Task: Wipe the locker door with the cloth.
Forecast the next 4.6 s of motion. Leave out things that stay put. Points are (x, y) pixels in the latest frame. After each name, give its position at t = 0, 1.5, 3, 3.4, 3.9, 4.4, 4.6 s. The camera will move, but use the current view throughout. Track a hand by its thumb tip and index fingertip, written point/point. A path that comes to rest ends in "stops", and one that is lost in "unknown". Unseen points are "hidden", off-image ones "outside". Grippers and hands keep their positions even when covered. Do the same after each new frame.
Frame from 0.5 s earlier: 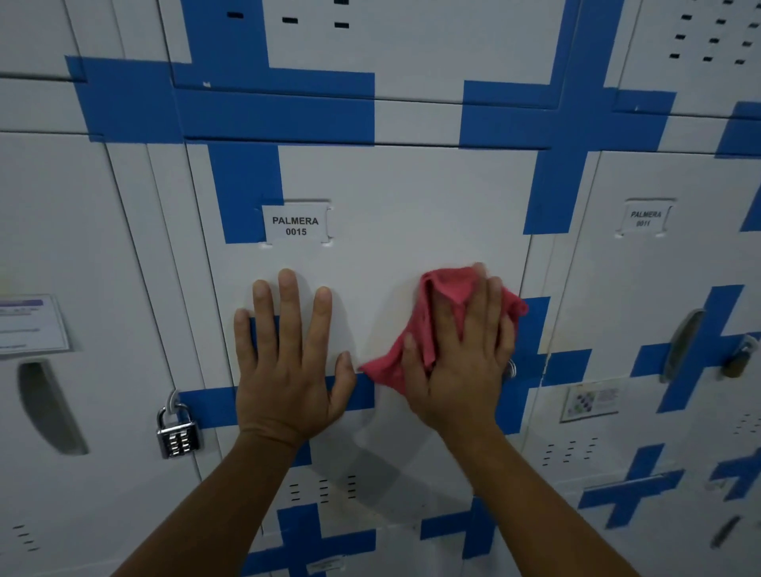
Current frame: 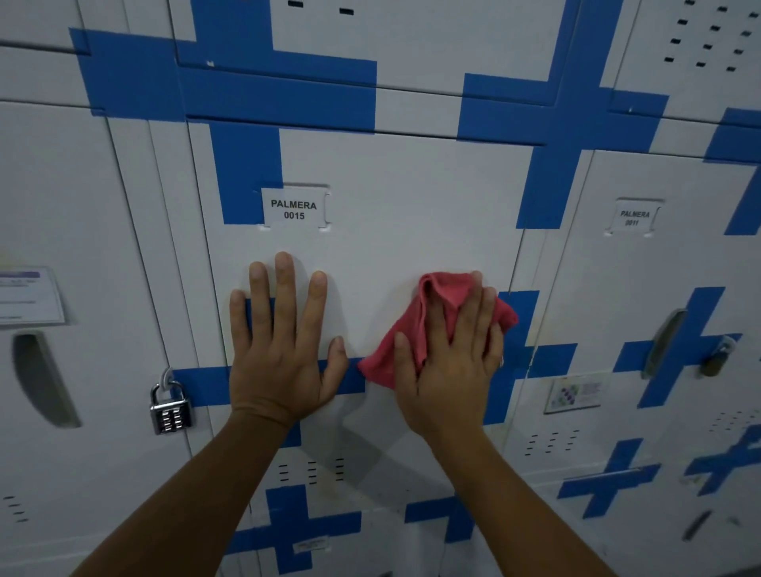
pinkish-red cloth: (438, 324) (415, 365) (427, 435) (428, 386) (420, 393) (402, 420) (401, 419)
right hand: (405, 329)/(443, 279) (371, 381)/(416, 322) (395, 441)/(438, 397) (389, 400)/(432, 352) (377, 420)/(423, 365) (348, 451)/(408, 393) (359, 426)/(426, 380)

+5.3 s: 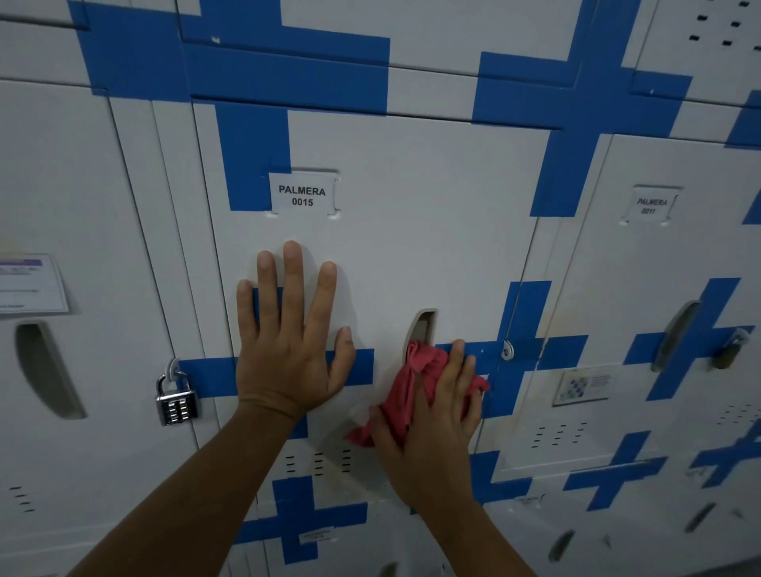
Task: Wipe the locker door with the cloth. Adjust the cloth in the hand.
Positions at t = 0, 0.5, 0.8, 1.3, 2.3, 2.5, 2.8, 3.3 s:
pinkish-red cloth: (419, 388) (438, 399) (441, 401) (429, 417) outside outside outside outside
left hand: (342, 321)/(318, 258) (421, 378)/(425, 355) (412, 369)/(419, 358) (408, 353)/(417, 340) outside/(584, 568) outside outside outside
right hand: (371, 405)/(444, 345) (376, 422)/(430, 350) (413, 442)/(423, 373) (452, 381)/(473, 379) (606, 533)/(586, 526) outside outside outside

